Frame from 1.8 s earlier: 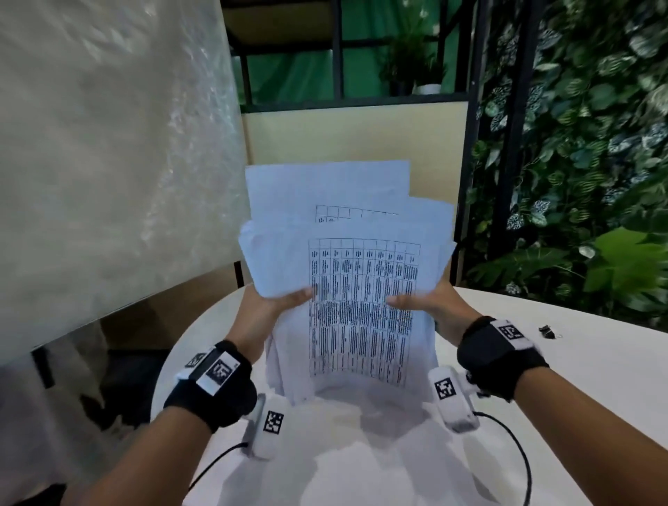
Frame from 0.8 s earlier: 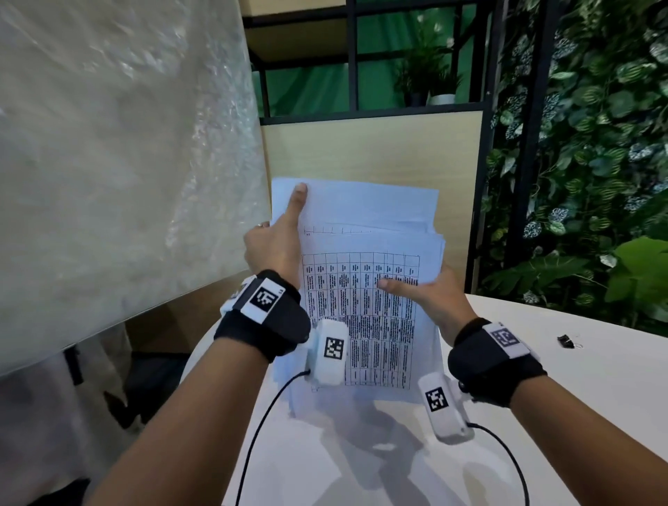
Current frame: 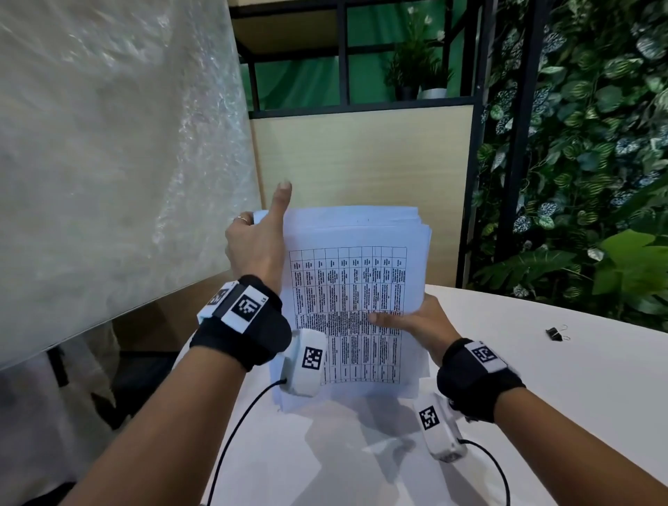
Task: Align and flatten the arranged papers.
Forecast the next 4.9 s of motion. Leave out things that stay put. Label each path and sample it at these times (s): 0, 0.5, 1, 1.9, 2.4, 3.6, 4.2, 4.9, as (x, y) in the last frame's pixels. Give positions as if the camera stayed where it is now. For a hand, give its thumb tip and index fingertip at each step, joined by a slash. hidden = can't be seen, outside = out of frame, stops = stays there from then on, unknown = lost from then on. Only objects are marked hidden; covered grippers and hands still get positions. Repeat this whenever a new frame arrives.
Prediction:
stack of printed papers: (350, 305) (350, 299) (334, 294) (335, 318) stops
left hand: (284, 190)/(265, 208) (314, 212)/(299, 213) (278, 285)/(274, 263) (260, 244)/(261, 268) (262, 257)/(250, 273) (281, 291)/(279, 288) (281, 295)/(280, 285) (283, 304)/(280, 293)
right hand: (369, 321)/(377, 293) (378, 303)/(391, 286) (395, 253)/(424, 229) (383, 239)/(392, 252) (383, 252)/(390, 252) (406, 247)/(377, 264) (374, 293)/(377, 274) (386, 302)/(384, 284)

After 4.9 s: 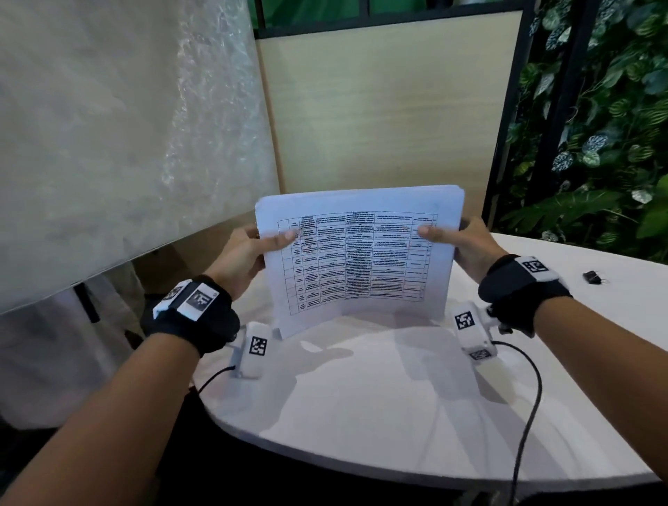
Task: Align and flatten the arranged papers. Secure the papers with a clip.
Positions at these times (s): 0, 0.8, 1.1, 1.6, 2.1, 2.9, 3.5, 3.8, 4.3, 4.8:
stack of printed papers: (359, 256) (360, 241) (362, 252) (354, 246) (323, 274) (334, 334) (325, 357) (322, 355) (320, 355) (318, 350)
black binder clip: (592, 278) (592, 278) (592, 278) (592, 278) (512, 283) (426, 289) (393, 269) (391, 284) (390, 282) (395, 269)
left hand: (303, 238)/(299, 229) (308, 233)/(301, 220) (279, 180)/(287, 207) (363, 186)/(334, 140) (345, 242)/(334, 231) (344, 309)/(330, 299) (322, 313)/(321, 308) (326, 314)/(323, 307) (327, 316)/(319, 305) (324, 307)/(321, 299)
right hand: (417, 237)/(413, 220) (400, 239)/(410, 212) (407, 247)/(411, 226) (393, 244)/(399, 220) (483, 227)/(478, 234) (430, 291)/(431, 280) (396, 261)/(397, 262) (398, 276)/(400, 285) (398, 280)/(400, 286) (404, 267)/(401, 255)

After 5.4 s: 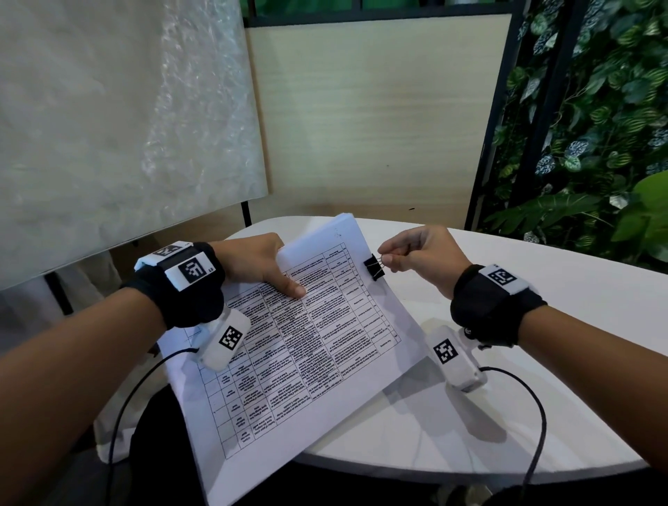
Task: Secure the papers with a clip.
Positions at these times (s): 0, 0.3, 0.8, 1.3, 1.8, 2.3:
stack of printed papers: (299, 344) (292, 333) (291, 311) (288, 273) (331, 225) (337, 226)
black binder clip: (374, 268) (366, 253) (353, 228) (343, 176) (320, 150) (330, 191)
left hand: (305, 294)/(302, 287) (302, 287)/(297, 277) (296, 267)/(299, 259) (287, 232)/(281, 224) (297, 242)/(300, 236) (314, 242)/(303, 246)
right hand: (382, 262)/(381, 253) (370, 249)/(364, 239) (350, 246)/(360, 214) (375, 251)/(371, 238) (365, 281)/(364, 273) (356, 241)/(371, 251)

